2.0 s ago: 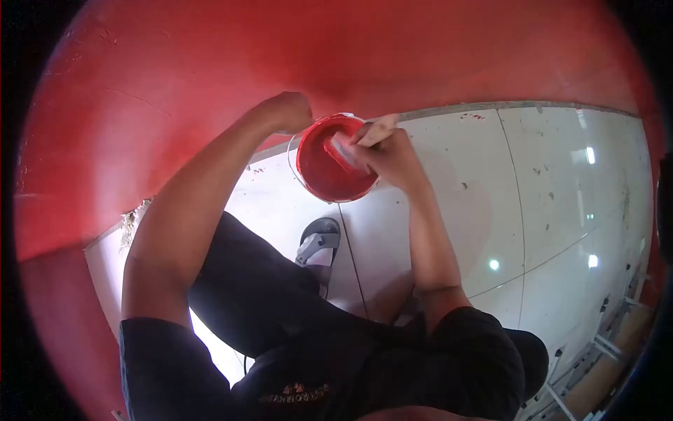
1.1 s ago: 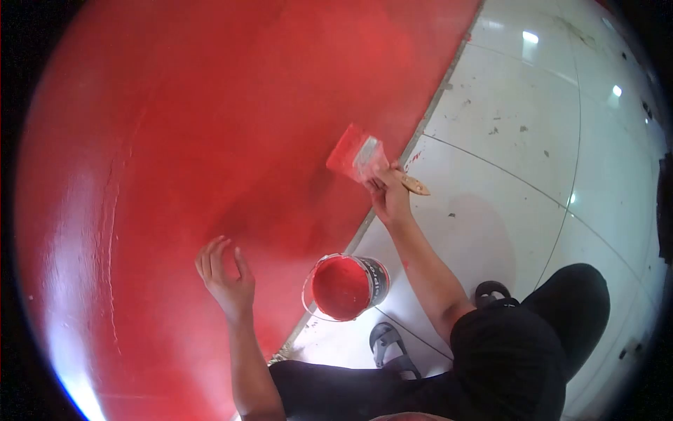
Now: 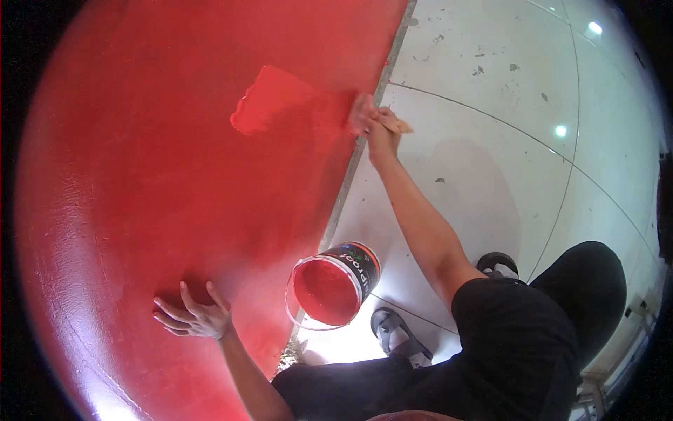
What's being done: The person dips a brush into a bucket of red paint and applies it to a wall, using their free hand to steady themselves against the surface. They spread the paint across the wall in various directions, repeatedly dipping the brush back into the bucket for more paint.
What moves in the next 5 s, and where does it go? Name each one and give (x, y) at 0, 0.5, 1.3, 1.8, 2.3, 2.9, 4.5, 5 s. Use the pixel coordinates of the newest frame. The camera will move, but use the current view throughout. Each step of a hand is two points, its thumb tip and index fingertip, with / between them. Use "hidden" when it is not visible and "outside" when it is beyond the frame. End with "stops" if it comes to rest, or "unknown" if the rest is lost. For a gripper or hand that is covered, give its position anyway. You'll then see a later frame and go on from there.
wide paintbrush with wooden handle: (372, 117) (352, 112) (313, 83) (423, 45) outside (413, 37) outside (344, 23)
left hand: (207, 281)/(178, 280) (206, 287)/(177, 282) (205, 288)/(176, 281) (213, 238)/(173, 237) (214, 236)/(172, 241) (213, 237)/(172, 239) (202, 251)/(147, 270) (183, 282)/(132, 305)
right hand: (361, 117)/(373, 114) (354, 116)/(366, 114) (313, 95)/(339, 93) (418, 42)/(430, 40) outside (410, 35)/(418, 32) outside (349, 9)/(348, 9)

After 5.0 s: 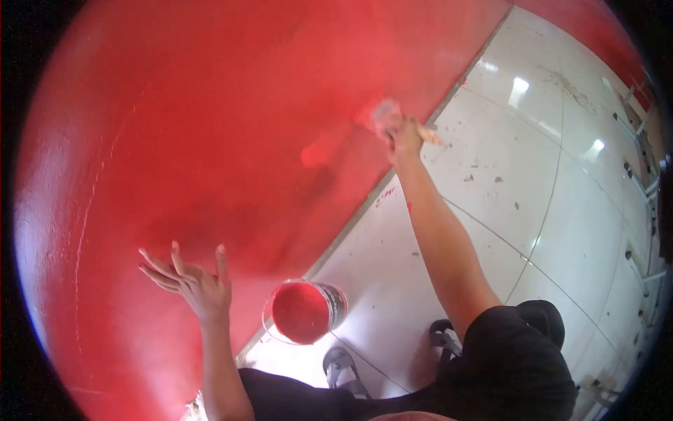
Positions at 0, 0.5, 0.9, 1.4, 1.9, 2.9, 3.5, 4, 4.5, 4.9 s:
wide paintbrush with wooden handle: (393, 120) (375, 221) (357, 182) (377, 218) (372, 205) (404, 185) (386, 169) (348, 108) (374, 201) (370, 157)
left hand: (220, 246)/(171, 239) (232, 266)/(189, 237) (224, 277)/(201, 235) (224, 277)/(199, 235) (236, 275)/(197, 237) (240, 276)/(195, 237) (238, 277)/(194, 237) (221, 277)/(201, 235) (223, 293)/(210, 251) (216, 279)/(195, 243)
right hand: (401, 112)/(400, 112) (374, 221)/(382, 219) (358, 190)/(374, 192) (372, 217)/(381, 218) (368, 203)/(378, 206) (400, 180)/(406, 181) (387, 171)/(393, 166) (356, 100)/(363, 101) (377, 190)/(380, 193) (334, 143)/(347, 145)

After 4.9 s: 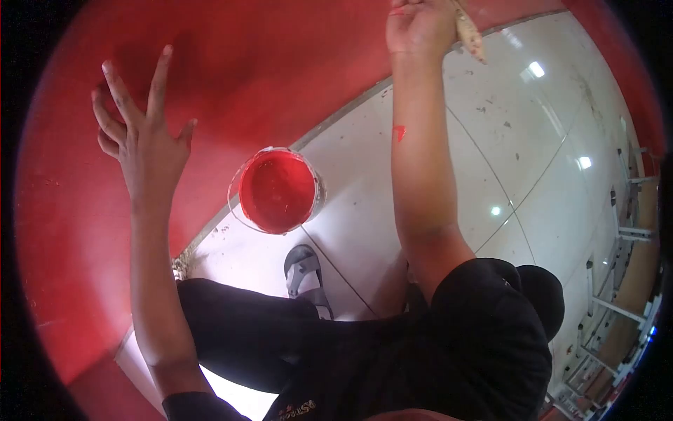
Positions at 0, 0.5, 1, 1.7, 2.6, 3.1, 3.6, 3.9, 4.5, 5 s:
wide paintbrush with wooden handle: (452, 13) (376, 98) (373, 88) (378, 96) (375, 116) (377, 109) (379, 120) (370, 95) outside (396, 65)
left hand: (183, 123)/(174, 52) (190, 126)/(172, 56) (205, 131)/(165, 59) stops
right hand: outside (376, 90)/(382, 95) (369, 83)/(378, 91) (376, 93)/(385, 100) (369, 116)/(380, 121) (372, 112)/(383, 117) (371, 118)/(382, 122) (375, 100)/(381, 106) outside (394, 53)/(400, 53)

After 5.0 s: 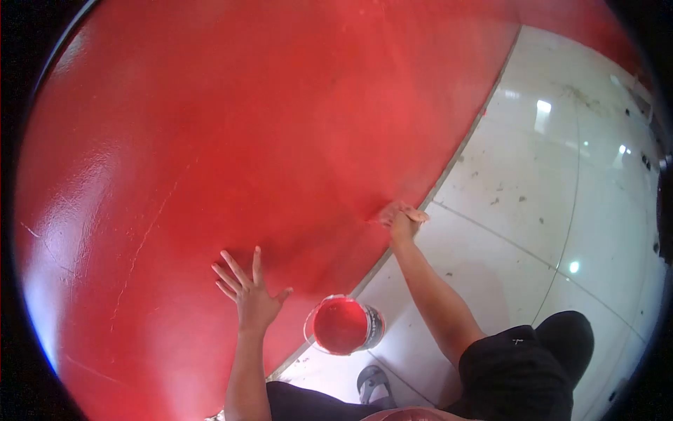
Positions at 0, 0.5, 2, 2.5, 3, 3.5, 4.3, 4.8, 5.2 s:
wide paintbrush with wooden handle: (397, 215) (357, 99) outside (393, 151) (351, 101) (326, 98) (402, 253) (382, 228) (330, 322)
left hand: (289, 292)/(254, 248) (296, 288)/(253, 244) (300, 267)/(251, 236) (296, 274)/(248, 238) (294, 278)/(247, 239) (291, 280)/(251, 243) (322, 345)/(299, 305) (328, 334)/(306, 316) (312, 328)/(311, 322)
right hand: (393, 206)/(396, 205) (354, 96)/(369, 96) outside (390, 125)/(382, 135) (368, 87)/(348, 90) (319, 84)/(306, 104) (414, 238)/(405, 239) (386, 229)/(395, 216) (335, 323)/(334, 322)

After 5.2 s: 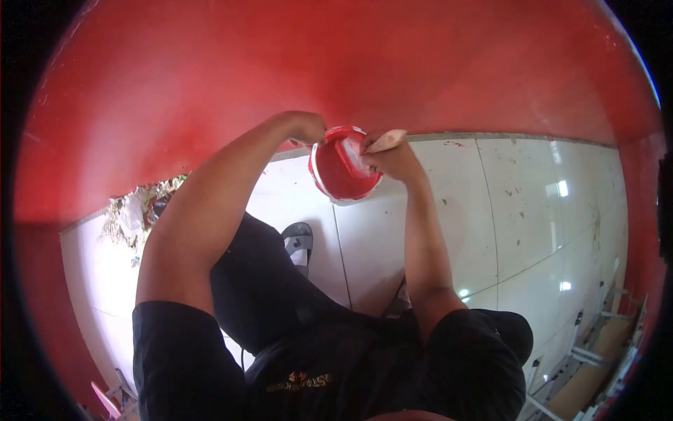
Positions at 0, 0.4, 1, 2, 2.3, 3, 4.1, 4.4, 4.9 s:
wide paintbrush with wooden handle: (364, 154) (354, 156) (358, 159) (576, 76) hidden hidden hidden hidden hidden
left hand: (323, 144)/(319, 138) (311, 129)/(315, 120) (321, 109)/(329, 105) unknown
right hand: (368, 159)/(368, 157) (355, 163)/(356, 161) (356, 162)/(356, 160) (582, 89)/(587, 97) unknown

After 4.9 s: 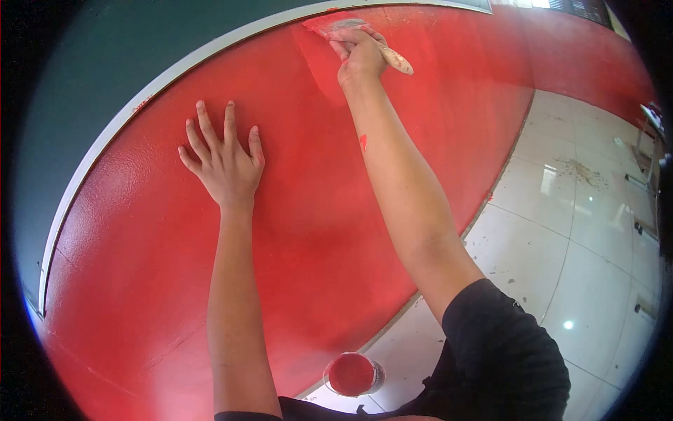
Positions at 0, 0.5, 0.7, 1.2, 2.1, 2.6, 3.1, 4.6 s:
wide paintbrush with wooden handle: (355, 37) (381, 116) (404, 153) (413, 199) (398, 223) (345, 49) (390, 208) (401, 253)
right hand: (347, 32)/(366, 27) (373, 110)/(386, 104) (400, 140)/(401, 143) (407, 183)/(411, 185) (405, 209)/(397, 214) (344, 51)/(323, 37) (400, 205)/(379, 215) (405, 252)/(384, 255)

